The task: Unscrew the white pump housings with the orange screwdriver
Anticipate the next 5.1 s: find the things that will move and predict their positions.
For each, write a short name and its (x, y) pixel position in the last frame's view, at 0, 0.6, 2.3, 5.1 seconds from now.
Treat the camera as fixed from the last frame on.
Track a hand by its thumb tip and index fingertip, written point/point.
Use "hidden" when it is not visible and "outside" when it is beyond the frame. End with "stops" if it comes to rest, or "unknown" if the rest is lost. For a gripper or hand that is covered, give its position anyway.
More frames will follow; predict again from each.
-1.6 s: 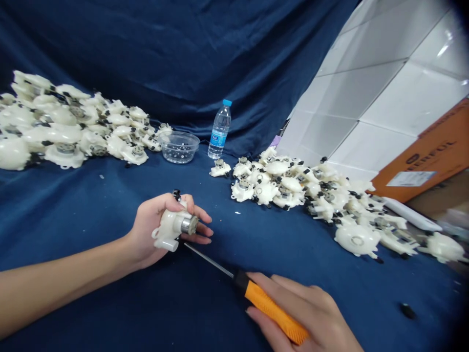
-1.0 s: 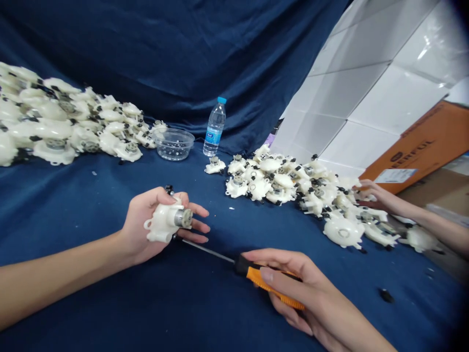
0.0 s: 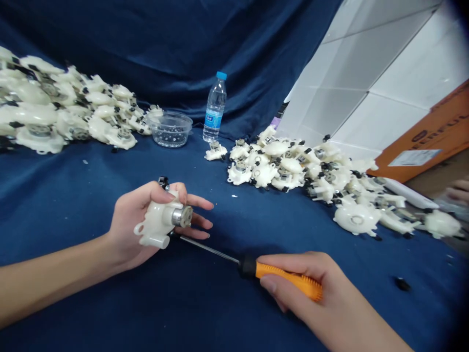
right hand: (260, 274)/(254, 276) (281, 256)/(255, 253) unknown

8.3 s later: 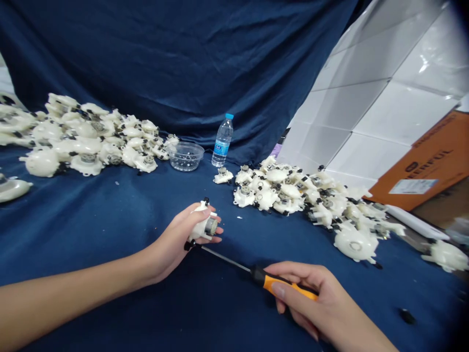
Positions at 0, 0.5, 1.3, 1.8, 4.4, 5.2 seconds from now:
orange and black screwdriver: (261, 278) (259, 278) (261, 271) (260, 271) (346, 235) (347, 241)
white pump housing with motor: (244, 197) (244, 197) (244, 197) (244, 197) (244, 197) (242, 229)
left hand: (212, 207)/(216, 211) (212, 208)/(214, 209) (203, 205)/(208, 203) (203, 207)/(208, 204) unknown
right hand: (268, 277)/(261, 272) (266, 292)/(252, 270) (268, 286)/(270, 273) (269, 263)/(261, 268) (354, 232)/(335, 227) (357, 235)/(347, 242)

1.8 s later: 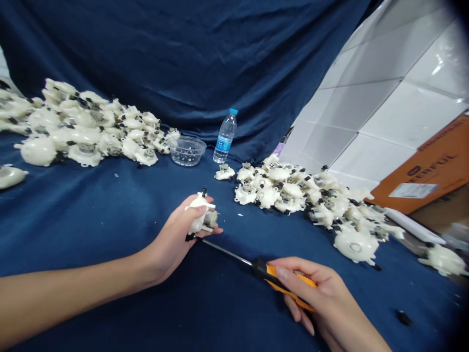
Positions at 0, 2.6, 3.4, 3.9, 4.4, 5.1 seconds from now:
orange and black screwdriver: (262, 270) (349, 237) (352, 243) (319, 242) (293, 215) (276, 231)
white pump housing with motor: (245, 194) (245, 194) (244, 227) (207, 248) (206, 257) (206, 269)
right hand: (272, 262)/(262, 267) (358, 234)/(338, 229) (363, 238)/(352, 244) (340, 241)/(318, 238) (328, 205)/(315, 202) (288, 212)/(282, 219)

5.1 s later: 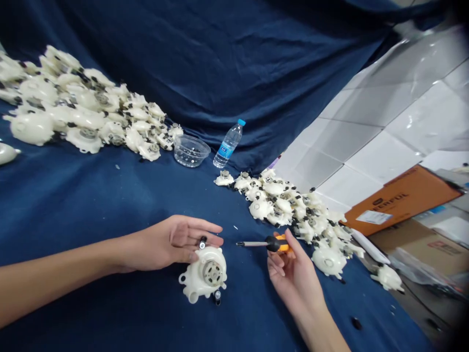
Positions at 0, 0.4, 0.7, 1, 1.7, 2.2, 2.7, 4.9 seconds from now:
orange and black screwdriver: (271, 243) (270, 247) (268, 249) (266, 248) (268, 247) (243, 242) (234, 253) (242, 248)
white pump housing with motor: (205, 273) (208, 284) (209, 271) (210, 266) (212, 269) (177, 239) (173, 227) (179, 224)
left hand: (206, 257)/(224, 231) (211, 260)/(222, 249) (213, 257)/(220, 248) (214, 257)/(219, 248) (217, 262)/(212, 248) (200, 211)/(196, 212) (192, 195)/(190, 198) (189, 210)/(191, 206)
right hand: (284, 229)/(276, 233) (286, 229)/(276, 233) (288, 230)/(280, 233) (290, 231)/(283, 232) (296, 234)/(287, 232) (261, 246)/(262, 248) (249, 272)/(237, 249) (257, 270)/(242, 253)

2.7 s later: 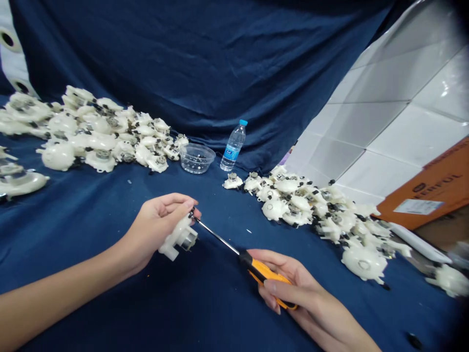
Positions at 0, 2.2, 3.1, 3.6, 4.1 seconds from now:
left hand: (196, 202)/(196, 205) (194, 217)/(197, 213) (190, 199)/(202, 216) (193, 201)/(200, 216) (192, 202)/(201, 217)
right hand: (264, 281)/(250, 255) (272, 278)/(254, 259) (261, 266)/(249, 265) (263, 265)/(249, 265) (264, 264)/(253, 265)

